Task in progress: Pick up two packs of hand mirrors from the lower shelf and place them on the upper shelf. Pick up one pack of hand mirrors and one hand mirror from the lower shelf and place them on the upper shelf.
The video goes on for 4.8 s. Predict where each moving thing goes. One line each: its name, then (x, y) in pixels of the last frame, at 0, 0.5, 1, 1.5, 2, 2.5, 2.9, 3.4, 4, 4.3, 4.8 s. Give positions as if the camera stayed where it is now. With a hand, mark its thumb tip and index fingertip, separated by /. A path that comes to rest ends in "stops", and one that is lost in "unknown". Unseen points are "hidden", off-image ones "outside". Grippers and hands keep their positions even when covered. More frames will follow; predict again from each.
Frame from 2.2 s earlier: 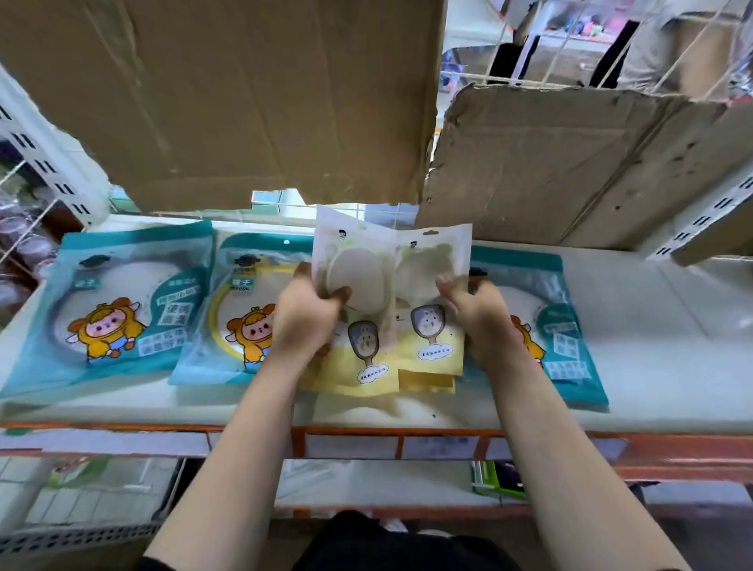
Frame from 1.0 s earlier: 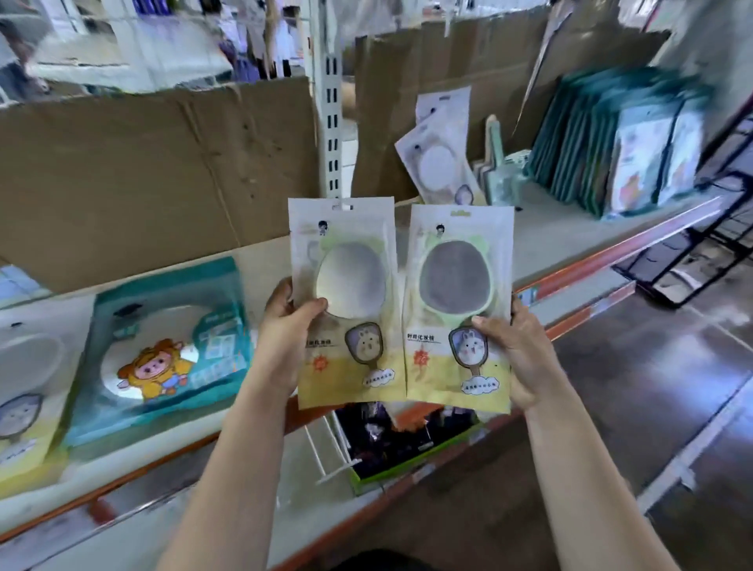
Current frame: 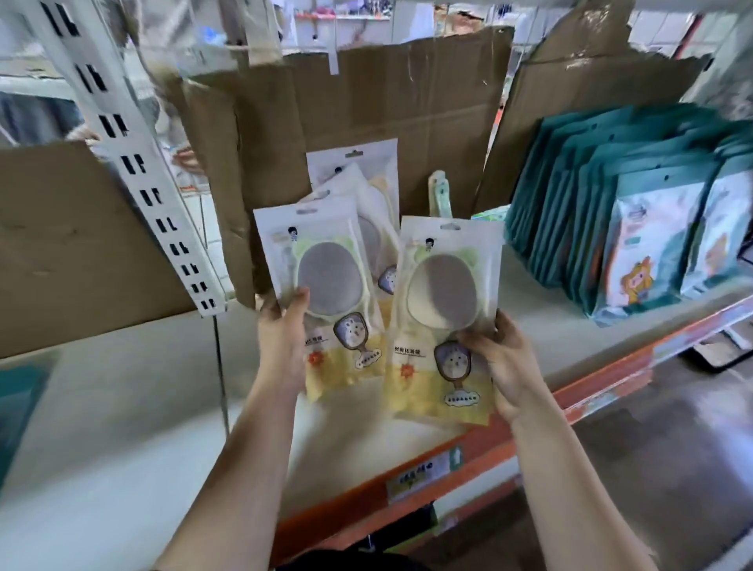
green hand mirror in white-yellow pack: (324, 294) (326, 265) (332, 242) (327, 237) (338, 223) (329, 224) hidden hidden hidden hidden hidden
green hand mirror in white-yellow pack: (444, 316) (398, 255) (346, 251) (334, 253) (342, 228) (332, 227) (342, 216) stops
left hand: (304, 287)/(298, 287) (322, 249)/(311, 257) (348, 227)/(308, 216) (352, 214)/(302, 189) (366, 223)/(306, 209) (349, 242)/(298, 240) (343, 265)/(292, 247) (267, 368)/(225, 357) outside outside unknown
right hand: (450, 337)/(460, 310) (418, 267)/(422, 252) (385, 255)/(392, 217) (358, 260)/(374, 220) (357, 243)/(386, 211) (368, 260)/(390, 222) (382, 285)/(393, 244) (361, 333)/(366, 297) (14, 566)/(55, 472) outside outside

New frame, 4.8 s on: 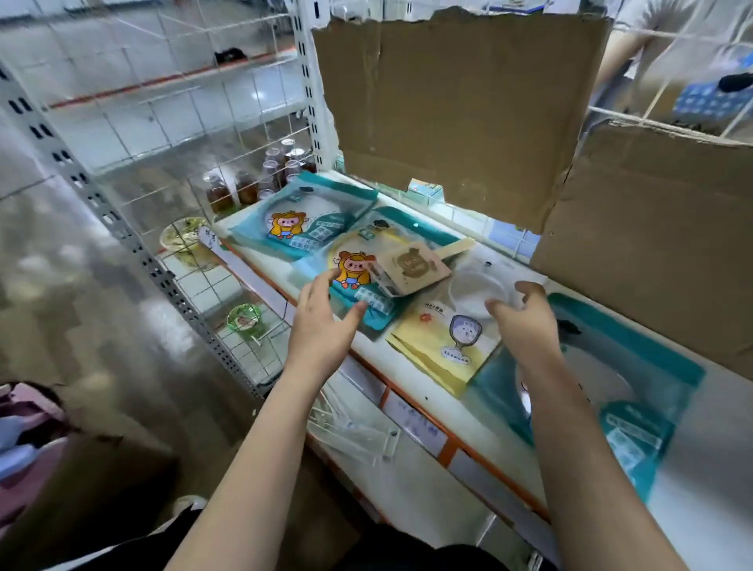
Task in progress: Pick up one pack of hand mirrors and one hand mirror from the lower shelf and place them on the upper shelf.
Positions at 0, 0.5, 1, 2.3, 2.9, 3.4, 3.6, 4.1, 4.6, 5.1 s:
pale blue hand mirror in white-yellow pack: (468, 316) (468, 316) (463, 300) outside outside outside outside outside stops
cream hand mirror in card sleeve: (414, 265) (412, 267) (416, 267) outside outside outside outside outside outside hidden
left hand: (362, 296)/(338, 264) (404, 262)/(397, 230) (407, 240)/(408, 237) outside outside outside outside outside outside outside
right hand: (492, 295)/(515, 277) (467, 289)/(504, 274) (460, 282)/(468, 280) unknown

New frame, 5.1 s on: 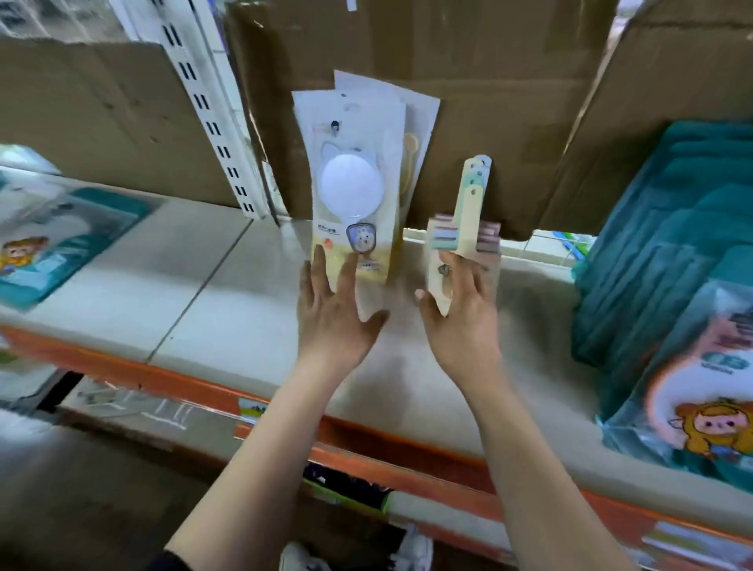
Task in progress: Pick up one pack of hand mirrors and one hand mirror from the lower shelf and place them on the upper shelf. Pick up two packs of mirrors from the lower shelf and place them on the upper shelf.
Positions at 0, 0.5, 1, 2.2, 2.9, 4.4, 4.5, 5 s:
left hand: (387, 301)/(350, 243) (82, 350)/(32, 314) outside outside outside outside outside outside
right hand: (422, 290)/(442, 252) (178, 334)/(206, 296) outside outside outside outside outside outside

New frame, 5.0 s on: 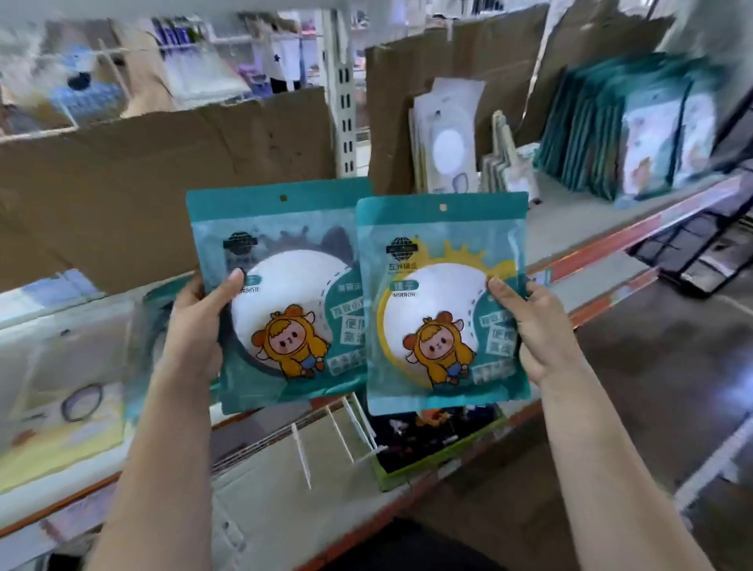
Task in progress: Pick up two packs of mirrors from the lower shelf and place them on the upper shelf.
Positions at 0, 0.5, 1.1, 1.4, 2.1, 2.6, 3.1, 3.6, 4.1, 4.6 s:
gray round mirror in teal pack: (288, 294) (504, 278) (619, 209) (637, 200) (684, 170) (676, 174) (662, 176) (659, 183) (674, 174) (674, 174)
yellow round mirror in teal pack: (445, 303) (652, 334) outside outside outside outside outside outside outside hidden
left hand: (240, 272)/(238, 268) (493, 242)/(499, 237) (633, 177)/(618, 175) (657, 163)/(646, 160) (717, 136)/(718, 130) (716, 146)/(694, 144) (713, 160)/(701, 147) (718, 170)/(708, 145) (737, 179)/(711, 148) (747, 272)/(707, 258)
right hand: (487, 282)/(489, 284) (711, 324)/(706, 329) outside outside outside outside outside outside outside (749, 242)/(715, 198)

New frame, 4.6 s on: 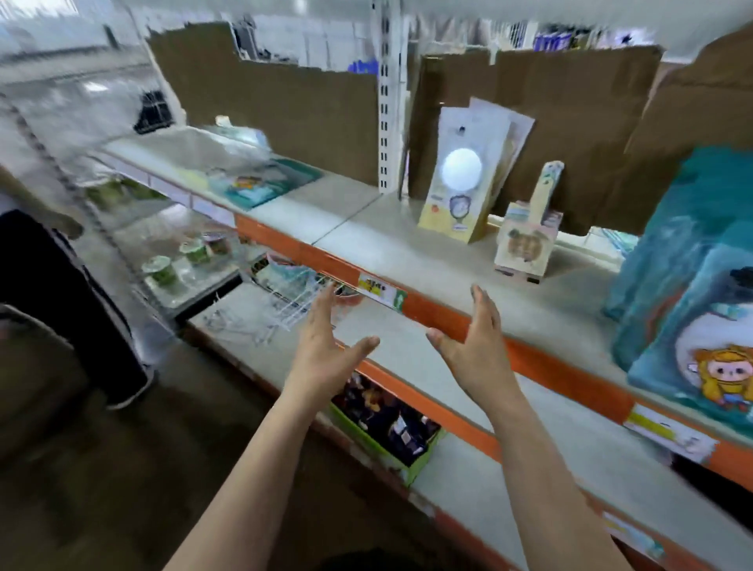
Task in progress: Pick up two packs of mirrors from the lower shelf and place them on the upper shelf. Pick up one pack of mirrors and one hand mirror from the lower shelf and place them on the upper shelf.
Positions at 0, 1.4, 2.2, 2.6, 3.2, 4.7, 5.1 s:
yellow hand mirror in white-yellow pack: (212, 171) (212, 171) (212, 171) (197, 191) (208, 190) (295, 225) (344, 225)
round mirror in teal pack: (265, 180) (265, 180) (265, 180) (261, 212) (247, 215) (331, 268) (382, 304)
left hand: (378, 333)/(331, 277) (75, 265)/(32, 246) (104, 200)/(99, 178) (140, 177)/(141, 165) (179, 166)/(173, 158) (248, 201)/(259, 199) (310, 208)/(313, 194)
right hand: (428, 326)/(473, 279) (138, 240)/(151, 221) (175, 197)/(192, 186) (216, 184)/(234, 181) (216, 180)/(234, 182) (284, 252)/(291, 250) (346, 294)/(353, 290)

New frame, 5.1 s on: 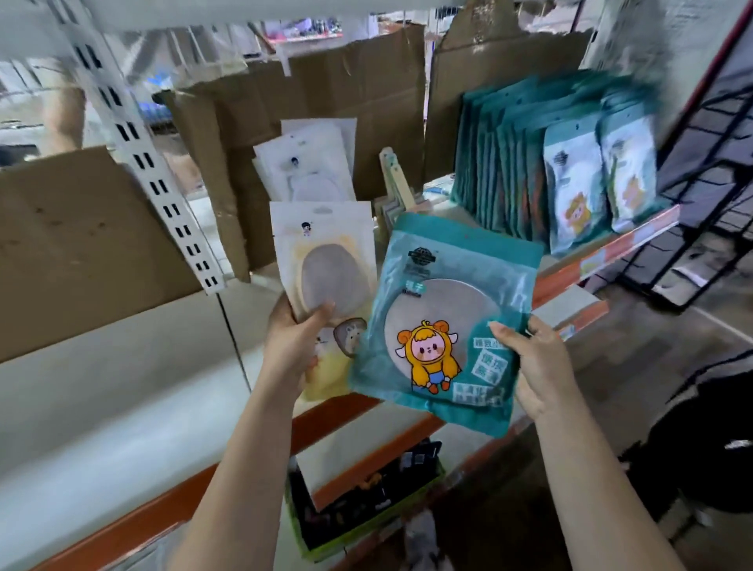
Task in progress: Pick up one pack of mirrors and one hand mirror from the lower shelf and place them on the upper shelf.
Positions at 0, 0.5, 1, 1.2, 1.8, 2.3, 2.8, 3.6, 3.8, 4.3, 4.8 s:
cream hand mirror in card sleeve: (402, 200) (402, 200) (402, 200) (402, 200) (402, 200) (402, 200) (402, 200) (424, 221) (410, 221) (413, 199) (411, 204)
yellow hand mirror in white-yellow pack: (326, 294) (338, 212) stops
round mirror in teal pack: (447, 323) (445, 236) (426, 232) (425, 224) (487, 191) (560, 190) (570, 193) (575, 202) stops
stack of pastel hand mirrors in card sleeves: (388, 206) (388, 206) (388, 206) (388, 206) (388, 206) (388, 206) (388, 206) (416, 202) (404, 202) (413, 182) (409, 189)
left hand: (332, 297)/(315, 280) (347, 215)/(332, 206) (348, 225)/(297, 212) (346, 214)/(293, 208) (483, 194)/(468, 184) (555, 196)/(534, 192) (569, 195)/(541, 194) (439, 213)/(399, 200) (427, 214)/(395, 204) (427, 205)/(406, 180) (419, 206)/(390, 190)
right hand: (486, 327)/(491, 317) (473, 227)/(477, 214) (456, 211)/(453, 206) (458, 204)/(455, 200) (527, 179)/(530, 169) (596, 172)/(600, 163) (601, 180)/(618, 159) (434, 232)/(435, 193) (420, 231)/(413, 200) (416, 205)/(413, 186) (420, 211)/(422, 187)

